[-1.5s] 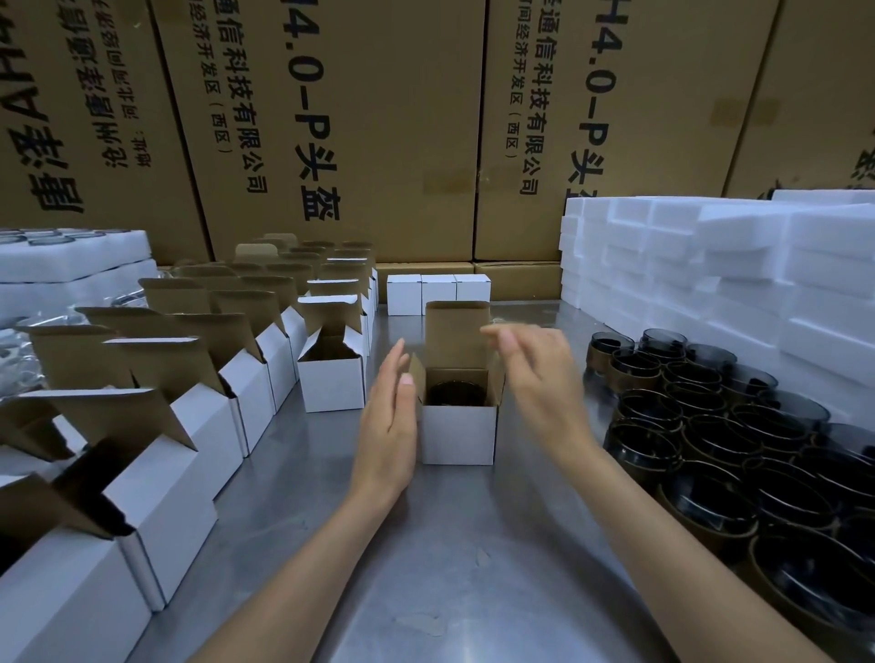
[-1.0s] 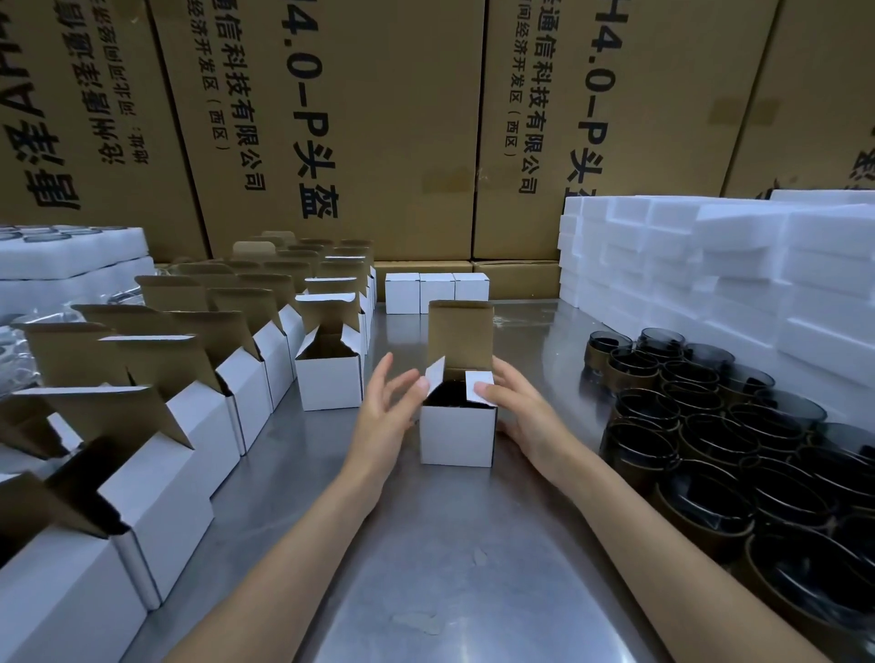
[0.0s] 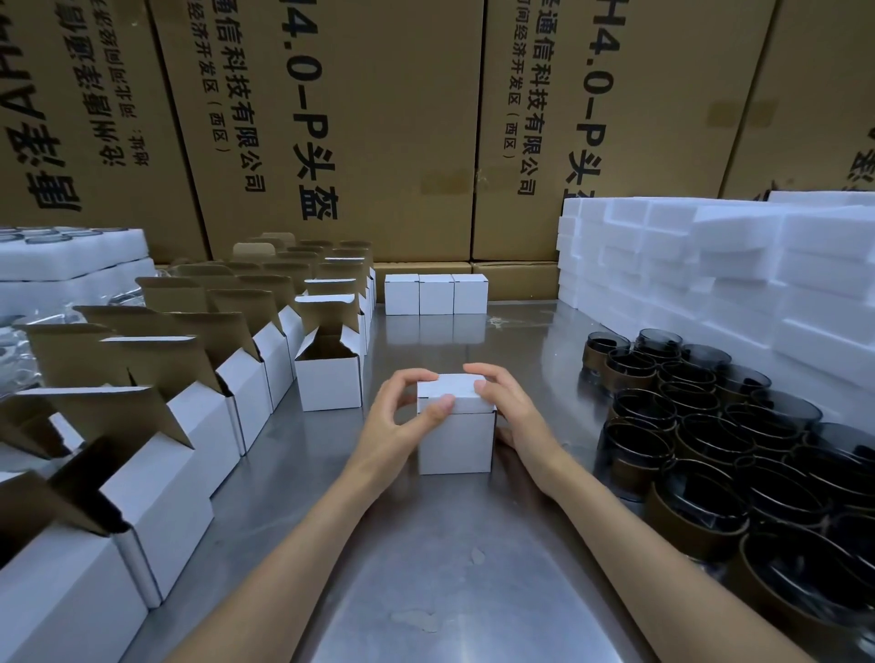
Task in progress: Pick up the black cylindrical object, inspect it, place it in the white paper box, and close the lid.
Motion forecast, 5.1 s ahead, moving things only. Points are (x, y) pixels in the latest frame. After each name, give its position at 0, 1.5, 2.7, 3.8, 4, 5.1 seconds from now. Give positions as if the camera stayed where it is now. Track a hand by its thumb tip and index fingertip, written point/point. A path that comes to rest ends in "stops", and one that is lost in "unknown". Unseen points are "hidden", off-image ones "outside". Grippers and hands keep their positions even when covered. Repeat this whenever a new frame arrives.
white paper box: (455, 429) (527, 299) (504, 294) stops
black glass cup with brown sleeve: (629, 375) (629, 375) (629, 375) (633, 376) (633, 377) (453, 394)
left hand: (454, 396)/(442, 380) (418, 315)/(411, 309) (442, 344)/(449, 337) (436, 407)/(458, 403) (436, 406)/(458, 404) (461, 418)/(448, 372)
right hand: (467, 382)/(458, 370) (511, 282)/(536, 281) (494, 306)/(509, 306) (559, 365)/(597, 347) (565, 374)/(597, 361) (441, 412)/(460, 378)

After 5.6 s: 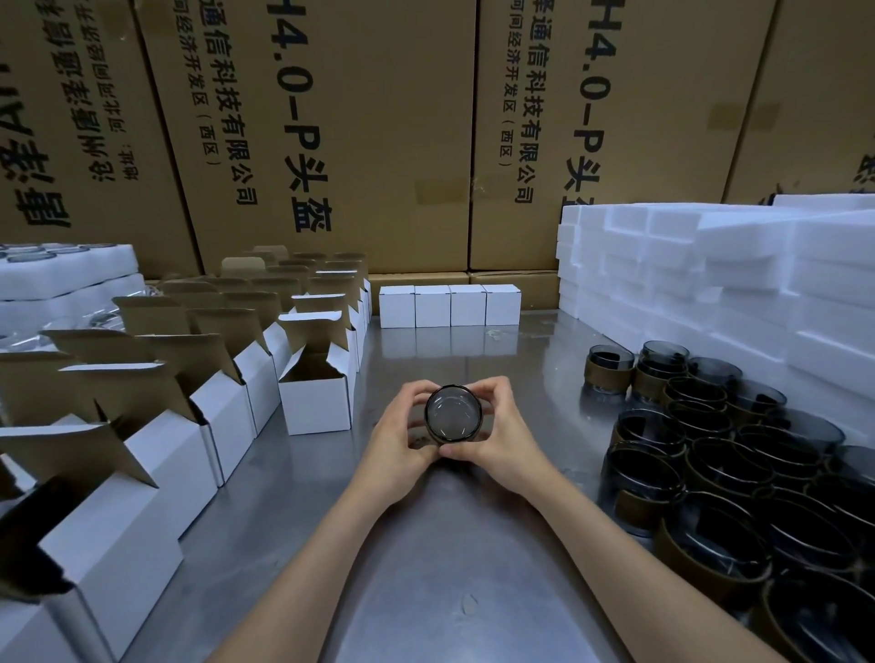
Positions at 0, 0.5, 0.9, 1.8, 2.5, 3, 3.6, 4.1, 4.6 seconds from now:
black glass cup with brown sleeve: (453, 414) (457, 410) (441, 405) (454, 395) (455, 409) (448, 406) (449, 405) (447, 408) (448, 418)
left hand: (442, 446)/(441, 389) (466, 434)/(444, 379) (428, 384)/(429, 423) (444, 419)/(410, 363) (451, 441)/(445, 374) (444, 438)/(435, 373) (446, 432)/(437, 370) (442, 434)/(436, 371) (441, 446)/(439, 394)
right hand: (438, 451)/(469, 395) (458, 386)/(458, 390) (451, 389)/(451, 424) (455, 428)/(465, 369) (468, 442)/(465, 384) (459, 436)/(463, 378) (459, 433)/(460, 376) (458, 434)/(460, 379) (466, 446)/(465, 388)

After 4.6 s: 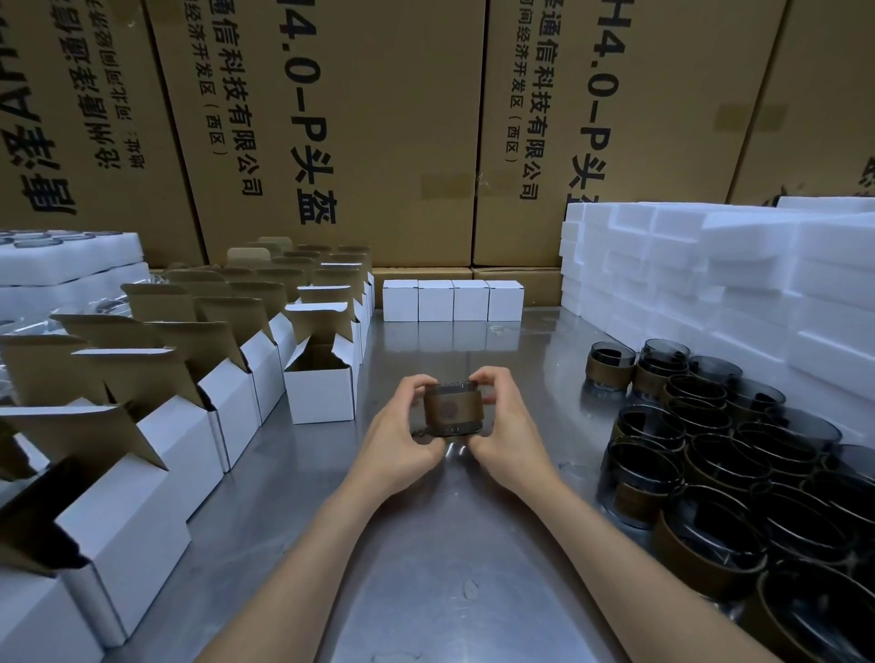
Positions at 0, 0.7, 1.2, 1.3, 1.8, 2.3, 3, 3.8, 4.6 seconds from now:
black glass cup with brown sleeve: (453, 409) (454, 431) (453, 435) (453, 436) (470, 448) (470, 448) (470, 448) (476, 444) (425, 353)
white paper box: (321, 381) (321, 381) (327, 377) (335, 379) (432, 397) stops
left hand: (444, 437)/(443, 386) (431, 416)/(451, 411) (330, 366)/(314, 355) (337, 366)/(315, 350) (416, 377)/(411, 367) (417, 377)/(378, 340) (441, 391)/(421, 400) (435, 389)/(425, 357) (442, 399)/(366, 342)
right hand: (469, 437)/(468, 381) (500, 441)/(468, 405) (497, 430)/(467, 409) (494, 427)/(466, 410) (463, 388)/(440, 374) (452, 390)/(443, 363) (458, 357)/(441, 325) (446, 406)/(458, 412) (425, 359)/(418, 349)

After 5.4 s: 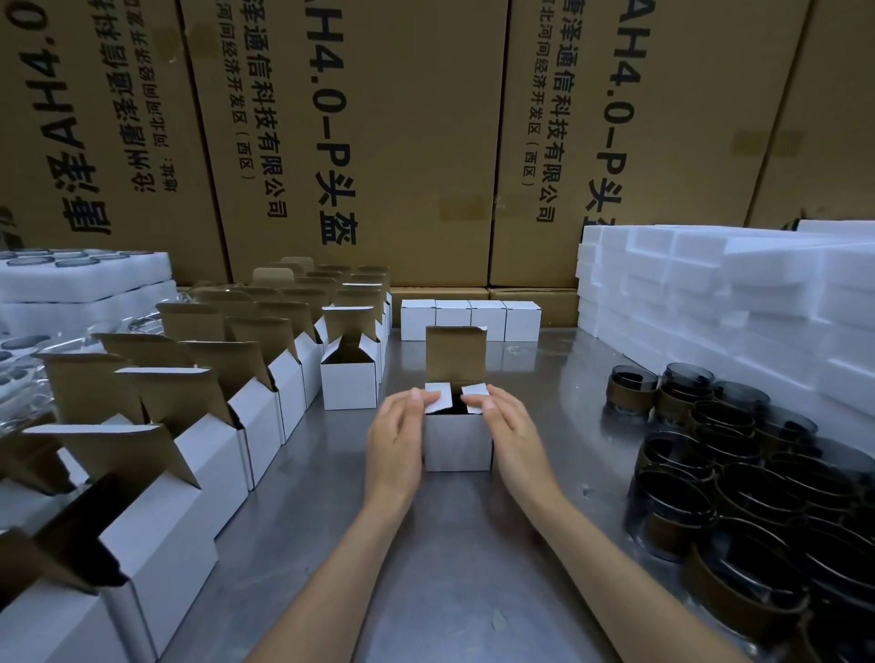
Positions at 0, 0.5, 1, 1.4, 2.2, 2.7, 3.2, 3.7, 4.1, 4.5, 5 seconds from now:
white paper box: (457, 429) (470, 444) (472, 445) (470, 445) (466, 426) (545, 327) (569, 324) (551, 317) (549, 306) (557, 319) (557, 319)
left hand: (412, 390)/(442, 393) (441, 408)/(441, 353) (465, 412)/(465, 403) (466, 412)/(465, 400) (422, 381)/(458, 382) (453, 372)/(440, 365) (442, 346)/(425, 327) (448, 346)/(428, 322) (450, 355)/(455, 342) (429, 395)/(435, 377) (403, 406)/(391, 365)
right hand: (483, 399)/(456, 395) (496, 419)/(491, 366) (502, 398)/(479, 398) (492, 406)/(481, 401) (435, 427)/(477, 389) (539, 306)/(564, 305) (562, 318)/(582, 312) (555, 311)/(551, 303) (542, 309)/(550, 301) (486, 387)/(488, 374) (484, 419)/(472, 403)

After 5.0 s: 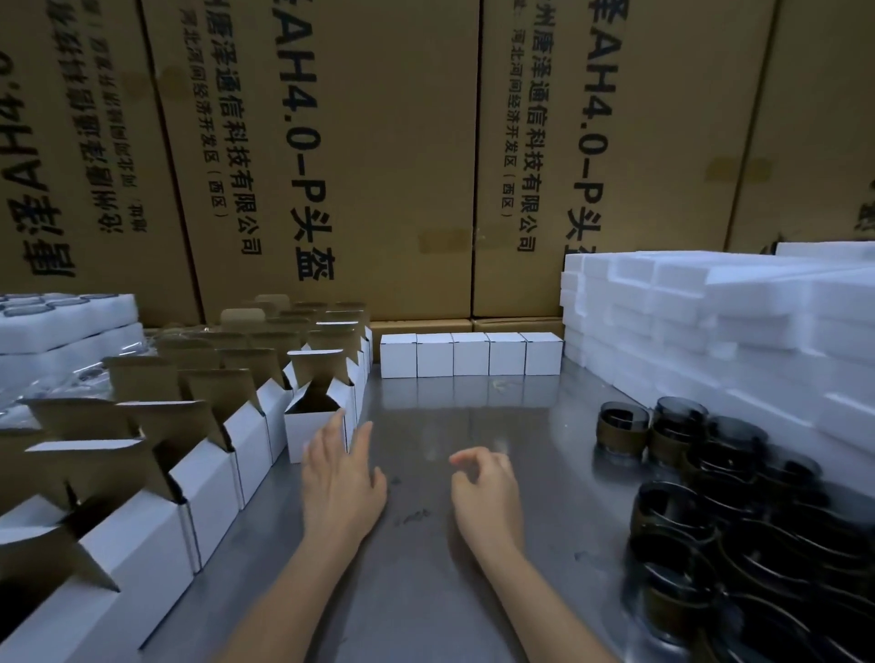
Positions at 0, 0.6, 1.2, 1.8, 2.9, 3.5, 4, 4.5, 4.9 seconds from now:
black glass cup with brown sleeve: (622, 428) (629, 426) (474, 449) (421, 479) (433, 460) (425, 476) (434, 469) stops
left hand: (377, 459)/(364, 413) (406, 486)/(418, 484) (417, 491)/(416, 470) (433, 511)/(419, 453) (438, 493)/(421, 433) (406, 442)/(417, 502) (438, 505)/(422, 440) stops
right hand: (465, 472)/(451, 454) (575, 418)/(601, 410) (477, 439)/(480, 429) (411, 505)/(431, 451) (420, 470)/(444, 430) (422, 456)/(435, 486) (445, 512)/(450, 460) (436, 511)/(447, 432) (429, 508)/(444, 436)

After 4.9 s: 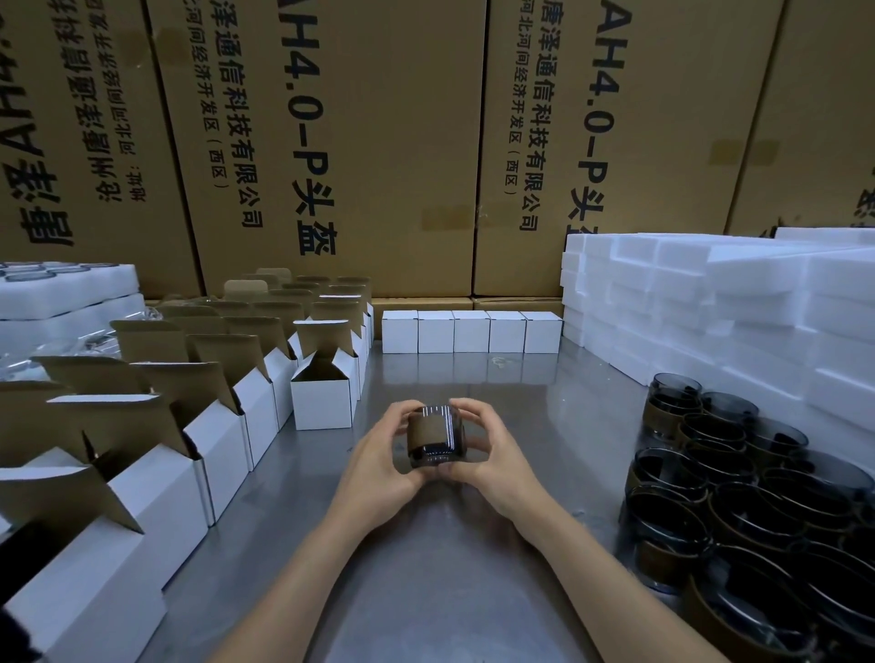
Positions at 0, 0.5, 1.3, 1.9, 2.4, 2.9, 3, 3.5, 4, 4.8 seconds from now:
black glass cup with brown sleeve: (435, 435) (431, 434) (437, 436) (433, 450) (432, 466) (431, 472) (431, 475) (433, 493) stops
white paper box: (324, 390) (324, 390) (324, 390) (324, 390) (324, 390) (328, 377) (329, 377) (442, 411) (450, 430) (433, 430)
left hand: (442, 468)/(431, 410) (443, 468)/(423, 410) (438, 463)/(434, 401) (432, 480)/(421, 425) (434, 452)/(433, 411) (378, 394)/(362, 377) (376, 403)/(363, 383) (472, 408)/(477, 409) (433, 406)/(456, 376) (411, 416)/(419, 362)
right hand: (433, 470)/(448, 402) (429, 470)/(446, 402) (432, 467)/(448, 402) (427, 467)/(444, 419) (431, 437)/(431, 422) (440, 448)/(427, 436) (442, 442)/(431, 441) (462, 407)/(469, 393) (466, 400)/(479, 388) (482, 415)/(466, 418)

